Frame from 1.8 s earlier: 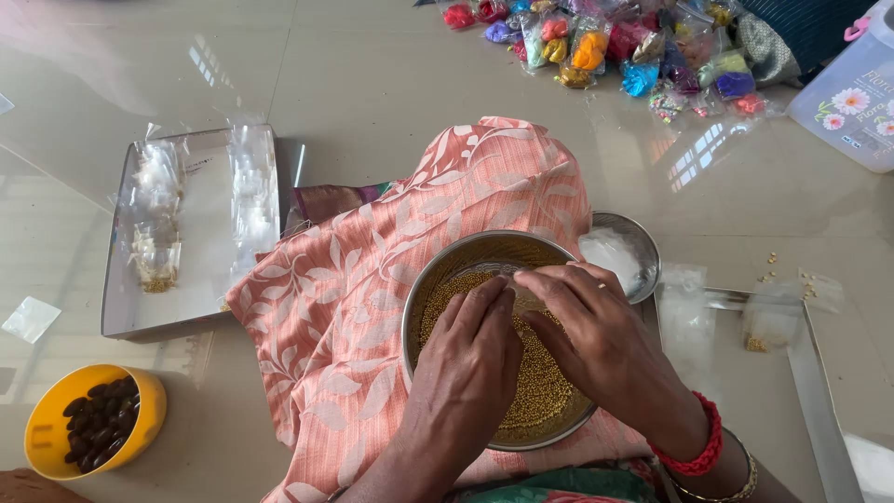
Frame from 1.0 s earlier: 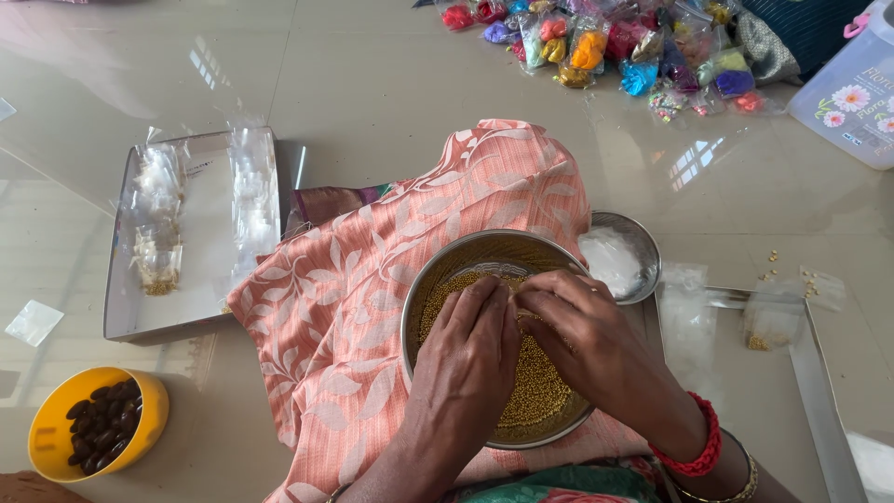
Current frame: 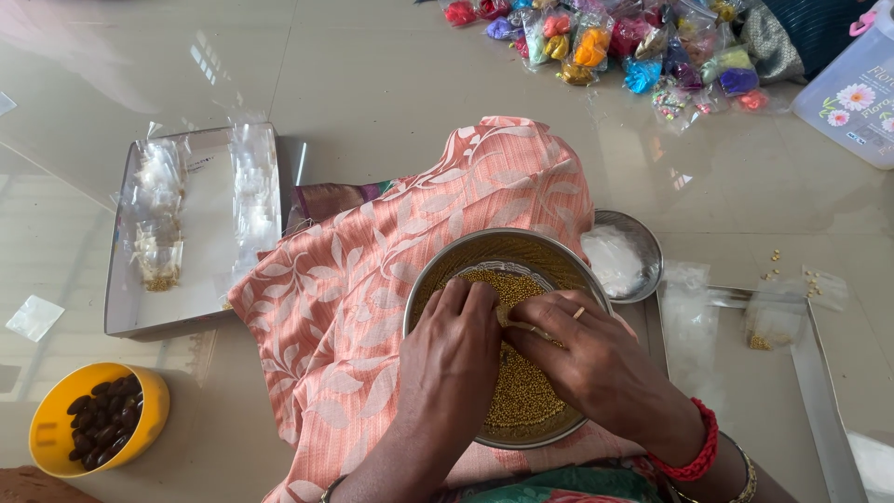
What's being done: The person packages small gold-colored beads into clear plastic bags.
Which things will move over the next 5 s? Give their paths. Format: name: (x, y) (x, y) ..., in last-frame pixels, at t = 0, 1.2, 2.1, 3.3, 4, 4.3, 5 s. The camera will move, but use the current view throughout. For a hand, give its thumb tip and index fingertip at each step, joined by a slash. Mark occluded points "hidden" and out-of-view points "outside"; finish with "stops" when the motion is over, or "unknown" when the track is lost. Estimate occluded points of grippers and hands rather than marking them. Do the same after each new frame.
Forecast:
small clear plastic bag: (504, 316) (490, 292) (488, 289) (508, 309) (515, 310) (513, 311) (507, 305)
left hand: (491, 311)/(483, 310) (497, 338)/(513, 284) (469, 310)/(478, 269) (487, 318)/(489, 281) (501, 321)/(498, 295) (501, 320)/(497, 296) (492, 309)/(491, 274)
right hand: (535, 358)/(509, 327) (535, 340)/(514, 307) (540, 389)/(518, 343) (555, 353)/(528, 350) (519, 295)/(505, 279) (516, 299)/(507, 284) (533, 399)/(494, 386)

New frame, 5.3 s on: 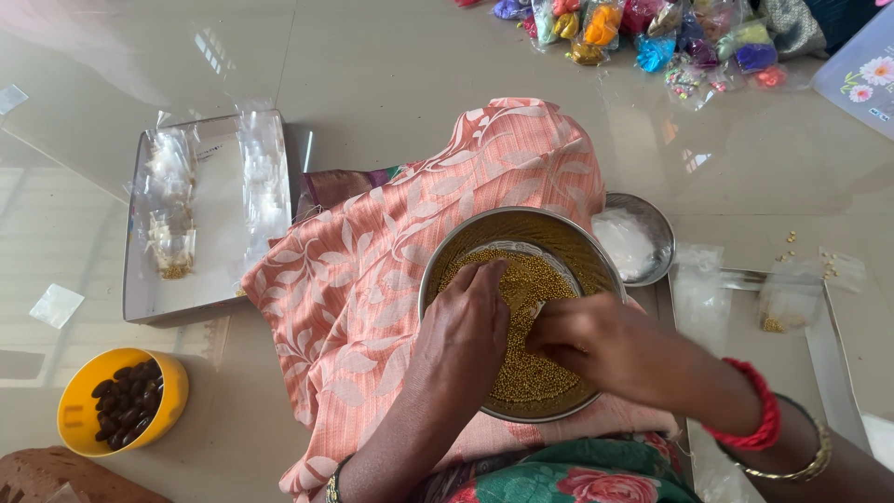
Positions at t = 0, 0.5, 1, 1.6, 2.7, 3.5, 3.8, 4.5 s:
steel bowl of gold beads: (522, 314) (522, 314) (522, 314) (522, 314) (503, 312) (469, 315) (461, 317) (451, 315)
small clear plastic bag: (515, 292) (526, 303) (530, 301) (540, 313) (741, 266) (759, 305) (759, 301) (755, 286)
left hand: (502, 300)/(498, 260) (516, 312)/(516, 271) (517, 311)/(516, 272) (533, 307)/(531, 288) (435, 302)/(418, 254) (403, 302)/(393, 256) (395, 303)/(385, 260) (387, 306)/(374, 263)
right hand: (544, 357)/(531, 349) (550, 307)/(520, 282) (549, 316)/(529, 287) (556, 321)/(554, 308) (764, 262)/(761, 242) (776, 314)/(771, 312) (779, 306)/(777, 302) (720, 303)/(766, 304)

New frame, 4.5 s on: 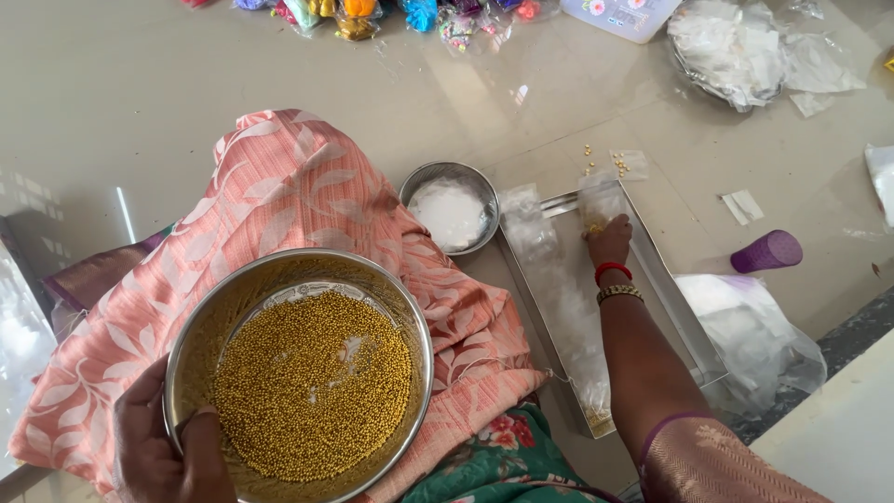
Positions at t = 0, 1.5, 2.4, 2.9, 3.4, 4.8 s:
steel bowl of gold beads: (298, 377) (355, 366) (366, 369) (366, 369) (367, 366) (369, 361)
left hand: (202, 410)/(169, 367) (250, 402)/(233, 350) (259, 402)/(240, 352) (260, 401)/(240, 348) (260, 400)/(243, 348) (262, 395)/(248, 342)
right hand: (582, 233)/(616, 221) (461, 235)/(480, 211) (473, 236)/(496, 211) (482, 224)/(489, 217) (493, 207)/(493, 208) (485, 199)/(486, 197)

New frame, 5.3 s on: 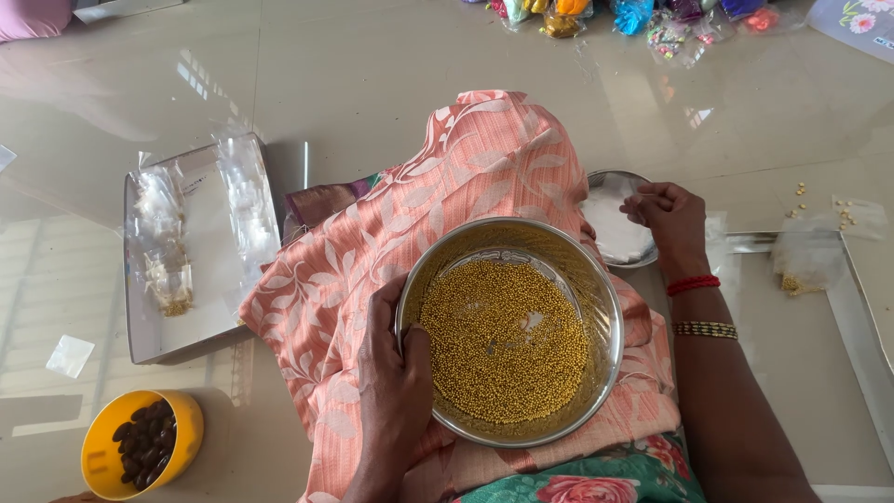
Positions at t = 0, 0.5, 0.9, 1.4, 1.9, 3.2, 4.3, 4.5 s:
small clear plastic bag: (612, 204) (631, 189) (634, 162) (615, 190) (565, 269) (505, 348) (523, 345) (518, 338)
left hand: (412, 332)/(408, 284) (416, 316)/(406, 270) (407, 317)/(402, 269) (411, 317)/(403, 270) (417, 314)/(392, 264) (467, 323)/(488, 295) (510, 340)/(517, 331) (506, 338)/(520, 310)
right hand: (636, 198)/(638, 191) (655, 165)/(654, 177) (667, 148)/(666, 143) (654, 161)/(667, 157) (586, 227)/(592, 229) (508, 298)/(490, 291) (541, 383)/(519, 365) (541, 368)/(518, 341)

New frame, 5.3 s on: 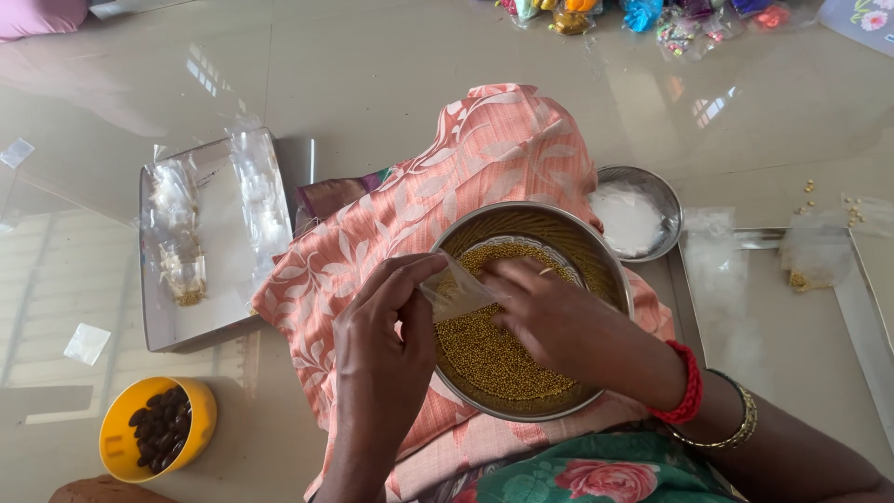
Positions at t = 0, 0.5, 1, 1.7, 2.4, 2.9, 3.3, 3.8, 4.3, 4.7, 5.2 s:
small clear plastic bag: (455, 291) (467, 305) (489, 308) (478, 309) (517, 315) (521, 311) (512, 307) (490, 295) (515, 297) (530, 288) (796, 240)
left hand: (415, 291)/(439, 260) (437, 305)/(461, 268) (451, 311)/(474, 277) (452, 310)/(468, 279) (504, 316)/(507, 293) (508, 315)/(505, 292) (496, 303)/(500, 287) (456, 277)/(469, 259) (500, 283)/(504, 272) (497, 289)/(492, 278) (433, 279)/(401, 230)
right hand: (504, 325)/(487, 287) (531, 381)/(503, 358) (547, 376)/(522, 356) (534, 321)/(517, 333) (534, 298)/(508, 290) (526, 291)/(508, 279) (517, 296)/(503, 284) (547, 337)/(537, 316) (533, 308)/(523, 281) (547, 298)/(531, 279) (821, 232)/(807, 230)

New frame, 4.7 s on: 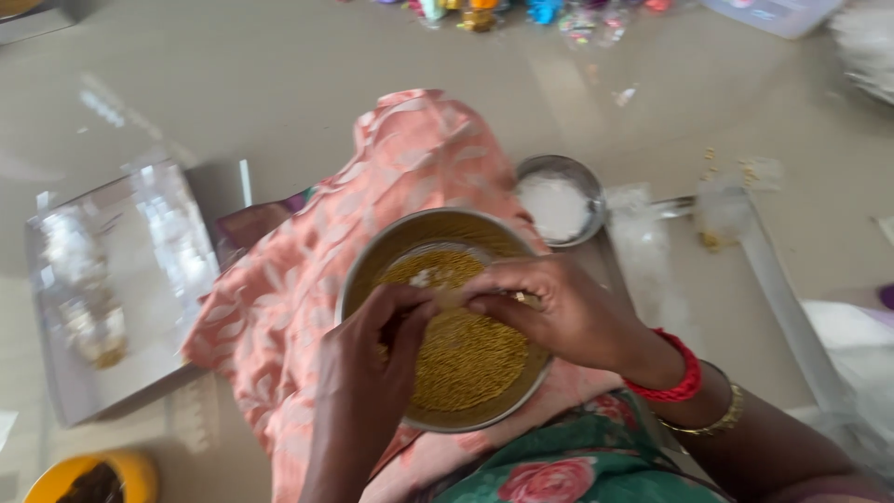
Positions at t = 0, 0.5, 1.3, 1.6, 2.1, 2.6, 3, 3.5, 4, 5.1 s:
steel bowl of gold beads: (447, 320) (447, 320) (434, 327) (440, 326) (445, 333) (447, 331) (447, 331) (443, 335) (444, 343) (444, 343)
small clear plastic bag: (448, 310) (711, 215) (721, 235) (717, 230) (721, 239) stops
small clear plastic bag: hidden hidden hidden hidden hidden hidden (552, 207) (562, 184) (506, 248) (467, 329)
left hand: (427, 310)/(422, 299) (364, 309)/(323, 263) (336, 326)/(328, 281) (338, 329)/(336, 278) (347, 341)/(356, 292) (350, 341)/(357, 293) (351, 342)/(358, 293) (348, 350)/(357, 302) (389, 329)/(374, 283) (469, 327)/(446, 336)
right hand: (478, 312)/(461, 295) (730, 205)/(718, 205) (728, 254)/(749, 244) (725, 252)/(741, 243) (552, 215)/(564, 190) (549, 221)/(564, 190) (568, 201)/(567, 199) (589, 170)/(593, 160) (535, 222)/(530, 202) (497, 337)/(457, 315)

